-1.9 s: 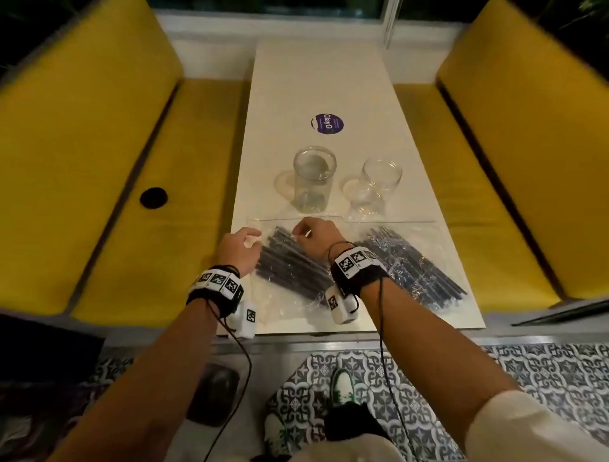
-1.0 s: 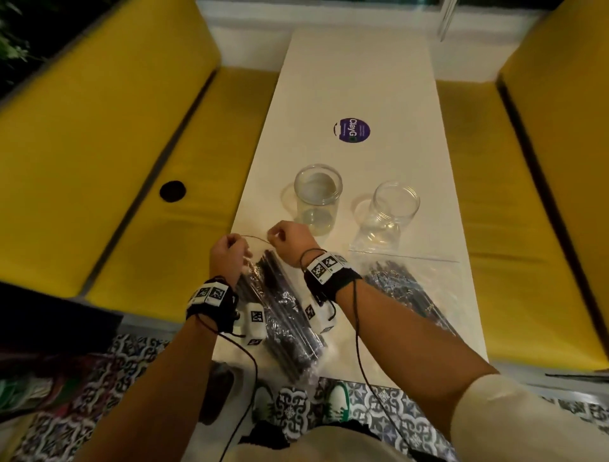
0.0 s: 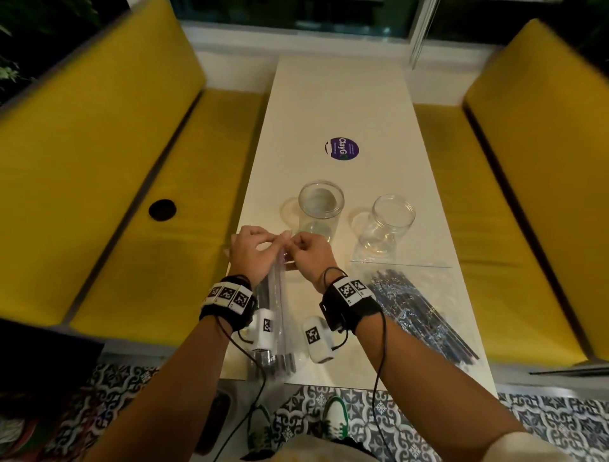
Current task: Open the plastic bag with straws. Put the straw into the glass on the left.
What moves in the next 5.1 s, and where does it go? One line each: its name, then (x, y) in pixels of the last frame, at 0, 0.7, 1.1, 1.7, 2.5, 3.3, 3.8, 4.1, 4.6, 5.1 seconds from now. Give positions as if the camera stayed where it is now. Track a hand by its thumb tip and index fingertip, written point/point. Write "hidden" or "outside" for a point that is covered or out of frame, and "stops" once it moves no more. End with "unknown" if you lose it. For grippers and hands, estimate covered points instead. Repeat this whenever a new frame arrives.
clear plastic zip bag: (272, 307) (272, 306) (276, 300) (271, 303) (280, 293) (274, 263) (276, 280) (281, 285) (285, 283) (290, 284)
bundle of black wrapped straws: (271, 314) (267, 314) (251, 347) (267, 304) (286, 252) (267, 277) (280, 299) (290, 301) (292, 297) (299, 287)
left hand: (287, 235)/(281, 243) (287, 242)/(286, 246) (276, 244)/(281, 249) (282, 241)/(278, 253) (283, 257)/(281, 271) (265, 270)/(267, 270) (241, 243)/(255, 256) (257, 281)/(266, 280) (257, 248)/(262, 256) (258, 265)/(270, 266)
right hand: (288, 244)/(288, 252) (292, 235)/(296, 249) (294, 238)/(292, 251) (292, 232)/(300, 246) (304, 261)/(304, 274) (317, 269)/(317, 264) (310, 267)/(306, 261) (308, 254)/(306, 256) (279, 266)/(288, 250) (281, 268)/(291, 248)

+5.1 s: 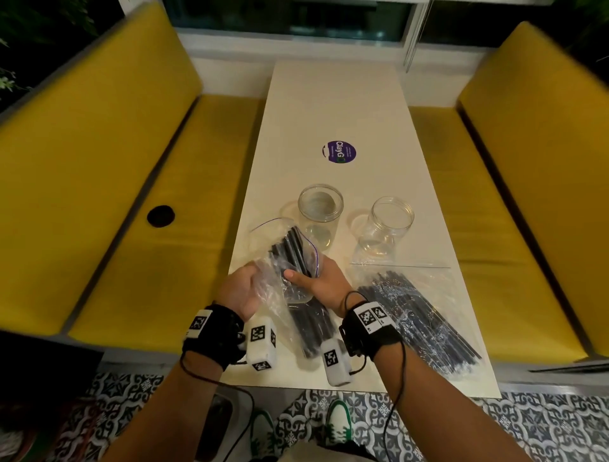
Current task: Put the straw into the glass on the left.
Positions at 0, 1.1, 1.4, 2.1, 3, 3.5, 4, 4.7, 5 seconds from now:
clear plastic zip bag: (291, 288) (291, 277) (291, 283) (298, 290) (287, 304) (289, 302) (279, 295) (279, 233) (311, 219)
bundle of black wrapped straws: (301, 291) (300, 280) (298, 280) (303, 280) (283, 294) (284, 285) (274, 276) (272, 232) (297, 224)
left hand: (260, 270)/(271, 271) (259, 239)/(288, 242) (270, 248)/(277, 250) (266, 234)/(289, 240) (289, 249)/(288, 252) (291, 250)/(298, 252) (282, 238)/(286, 237) (251, 209)/(272, 211) (261, 214)/(274, 216)
right hand: (282, 272)/(292, 251) (319, 236)/(310, 244) (306, 239)/(293, 235) (286, 257)/(292, 245) (299, 250)/(301, 251) (294, 240)/(318, 236) (283, 236)/(271, 255) (294, 236)/(316, 197) (333, 203)/(356, 182)

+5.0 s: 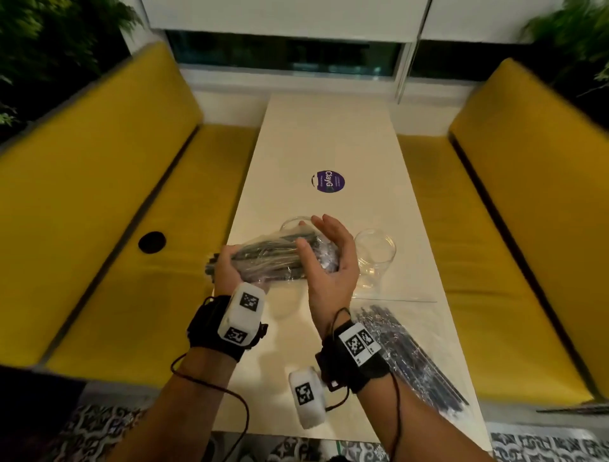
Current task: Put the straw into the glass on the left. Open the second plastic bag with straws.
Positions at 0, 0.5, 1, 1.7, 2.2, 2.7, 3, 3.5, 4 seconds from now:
clear plastic zip bag: (284, 255) (326, 238) (320, 218) (351, 199) (345, 204) (294, 202) (290, 198) (288, 206) (298, 180)
bundle of black wrapped straws: (273, 259) (313, 241) (313, 229) (354, 208) (350, 212) (306, 208) (302, 206) (300, 226) (299, 230)
left hand: (237, 249)/(249, 251) (280, 230)/(293, 233) (298, 226)/(306, 216) (264, 256)/(260, 248) (320, 256)/(285, 218) (318, 257)/(291, 226) (318, 255)/(288, 230) (308, 263)/(281, 236) (263, 253)/(257, 236)
right hand: (302, 241)/(326, 219) (352, 209)/(358, 204) (330, 192)/(369, 174) (371, 174)/(383, 175) (370, 181)/(398, 176) (294, 181)/(308, 152) (290, 163)/(307, 145) (293, 219)/(290, 167) (332, 187)/(345, 143)

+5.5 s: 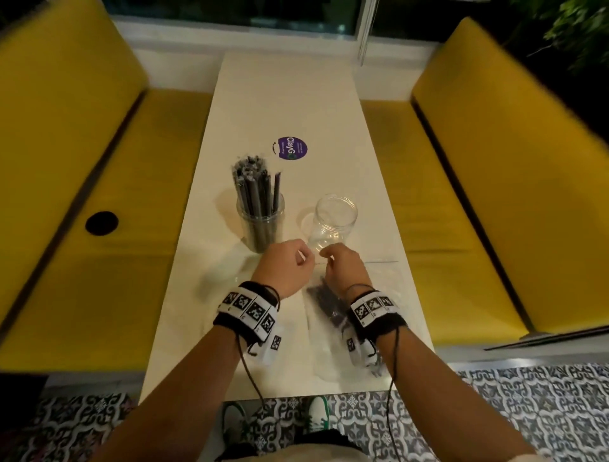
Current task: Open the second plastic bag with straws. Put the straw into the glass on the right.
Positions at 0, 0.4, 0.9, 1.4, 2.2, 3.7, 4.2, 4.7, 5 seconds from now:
clear plastic zip bag: (338, 324) (346, 332) (341, 343) (337, 353) (334, 335) (330, 307) (342, 282) (336, 283) (340, 290)
bundle of thin black wrapped straws: (338, 319) (356, 335) (347, 350) (331, 356) (342, 344) (337, 321) (348, 295) (348, 290) (353, 298)
left hand: (311, 256)/(310, 259) (321, 291)/(311, 279) (325, 275)/(334, 273) (338, 259)/(339, 267) (345, 253)/(344, 268) (332, 263)/(330, 278) (310, 261)/(303, 272) (316, 244)/(314, 257) (336, 231)/(328, 246)
right hand: (331, 263)/(323, 254) (329, 273)/(332, 273) (348, 262)/(351, 272) (346, 271)/(352, 275) (350, 242)/(350, 261) (338, 256)/(350, 277) (399, 251)/(399, 263) (357, 260)/(355, 243) (329, 281)/(357, 254)

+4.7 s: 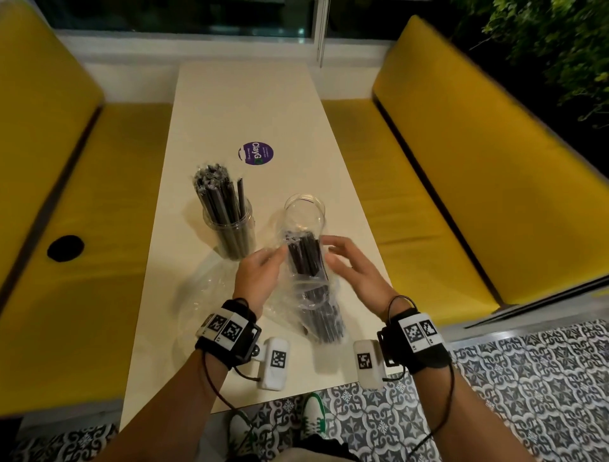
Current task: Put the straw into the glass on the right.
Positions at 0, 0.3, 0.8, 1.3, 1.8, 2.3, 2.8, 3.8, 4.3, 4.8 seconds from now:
clear plastic zip bag: (309, 281) (314, 288) (310, 286) (316, 293) (311, 294) (315, 299) (306, 304) (325, 241) (327, 232) (348, 215)
bundle of thin black wrapped straws: (314, 286) (320, 294) (313, 289) (314, 286) (308, 288) (310, 283) (300, 283) (301, 232) (307, 237) (332, 218)
left hand: (284, 245)/(284, 258) (300, 231)/(297, 246) (286, 250)/(282, 221) (298, 248)/(304, 236) (305, 232)/(303, 237) (317, 264)/(316, 248) (308, 256)/(309, 247) (301, 190)/(299, 190) (272, 214)/(288, 211) (310, 198)/(321, 202)
right hand: (323, 256)/(321, 240) (300, 280)/(325, 251) (306, 292)/(328, 245) (305, 282)/(327, 236) (314, 262)/(305, 233) (322, 241)/(328, 237) (310, 239)/(310, 240) (363, 230)/(341, 236) (371, 206)/(371, 193) (369, 187)/(386, 178)

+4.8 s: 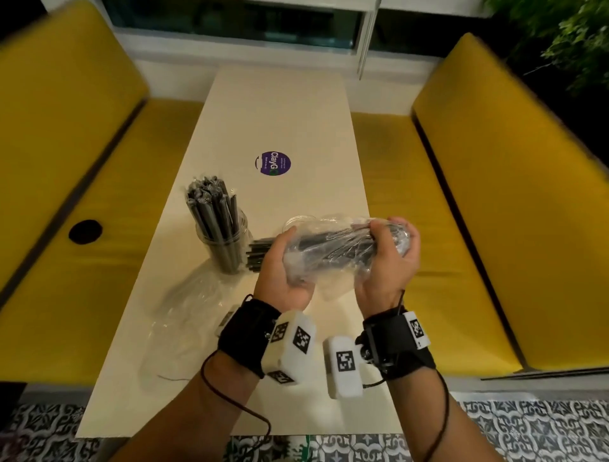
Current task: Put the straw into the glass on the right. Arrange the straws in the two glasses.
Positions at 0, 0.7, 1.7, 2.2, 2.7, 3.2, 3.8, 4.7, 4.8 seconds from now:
clear plastic zip bag: (341, 251) (341, 215) (297, 200) (300, 198) (299, 239) (270, 339) (269, 344) stops
bundle of thin black wrapped straws: (328, 249) (341, 218) (305, 212) (298, 224) stops
left hand: (301, 227)/(317, 230) (318, 262)/(284, 216) (318, 263)/(286, 228) (308, 268)/(289, 241) (249, 232)/(255, 235) (271, 321)/(272, 302) (268, 340)/(277, 319) (237, 256)/(213, 207) (236, 254)/(224, 215)
right hand: (368, 225)/(389, 217) (374, 188)/(379, 183) (310, 159)/(316, 144) (309, 194)/(315, 153) (333, 222)/(344, 192) (276, 322)/(277, 311) (279, 328)/(277, 325) (186, 224)/(198, 192) (191, 219)/(196, 191)

